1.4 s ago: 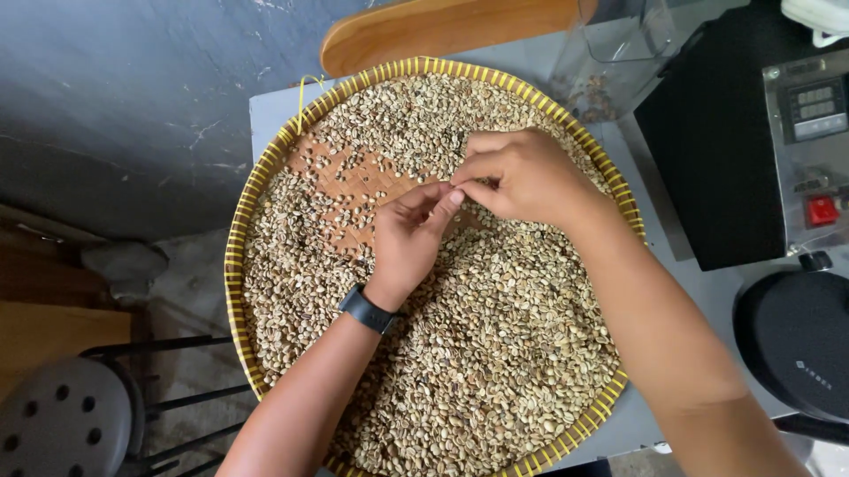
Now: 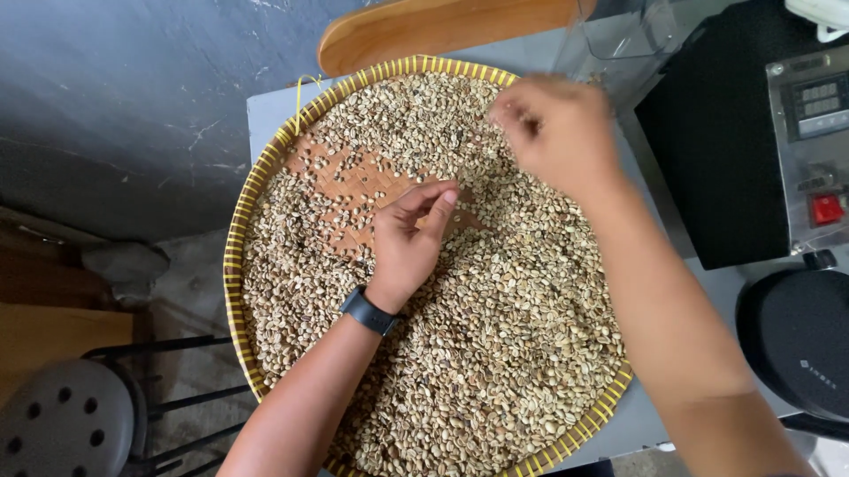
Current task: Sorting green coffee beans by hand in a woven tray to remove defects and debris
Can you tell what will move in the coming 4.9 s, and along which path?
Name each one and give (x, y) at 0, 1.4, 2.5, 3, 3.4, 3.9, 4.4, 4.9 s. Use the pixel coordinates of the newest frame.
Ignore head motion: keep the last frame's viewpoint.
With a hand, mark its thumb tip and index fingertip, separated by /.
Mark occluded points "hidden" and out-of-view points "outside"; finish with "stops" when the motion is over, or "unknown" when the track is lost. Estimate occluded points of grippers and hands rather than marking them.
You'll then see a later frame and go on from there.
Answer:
small handful of green coffee beans: hidden hidden hidden hidden hidden hidden (493, 249) (455, 295)
left hand: (455, 199)/(459, 186) (506, 270)/(497, 267) (504, 271)/(501, 259) (504, 271)/(501, 259) (504, 269)/(498, 266) (513, 285)/(488, 284) (446, 215)/(435, 202) (442, 220)/(433, 209)
right hand: (497, 108)/(495, 112) (599, 89)/(593, 88) (561, 228)/(552, 217) (571, 175)/(570, 171) (627, 34)/(623, 24) (545, 188)/(538, 182) (491, 268)/(489, 239) (470, 330)/(446, 310)

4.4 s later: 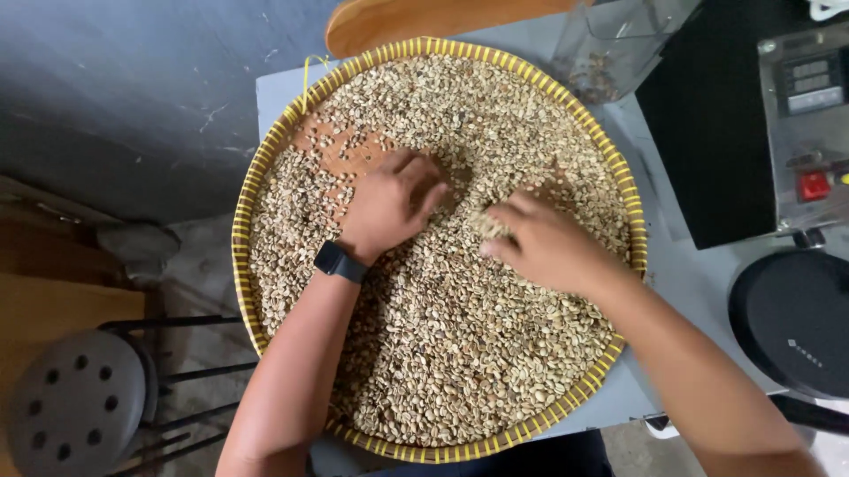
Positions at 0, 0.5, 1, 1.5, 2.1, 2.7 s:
small handful of green coffee beans: (491, 225) (453, 271) (517, 214) stops
left hand: (446, 192)/(436, 180) (442, 199)/(434, 188) (446, 203)/(439, 191) (454, 197)/(452, 187) (440, 250)/(444, 249) (446, 263)/(449, 252)
right hand: (488, 244)/(487, 217) (466, 304)/(444, 285) (503, 217)/(494, 213) (499, 218)/(494, 212) (502, 215)/(499, 209) (506, 219)/(501, 213)

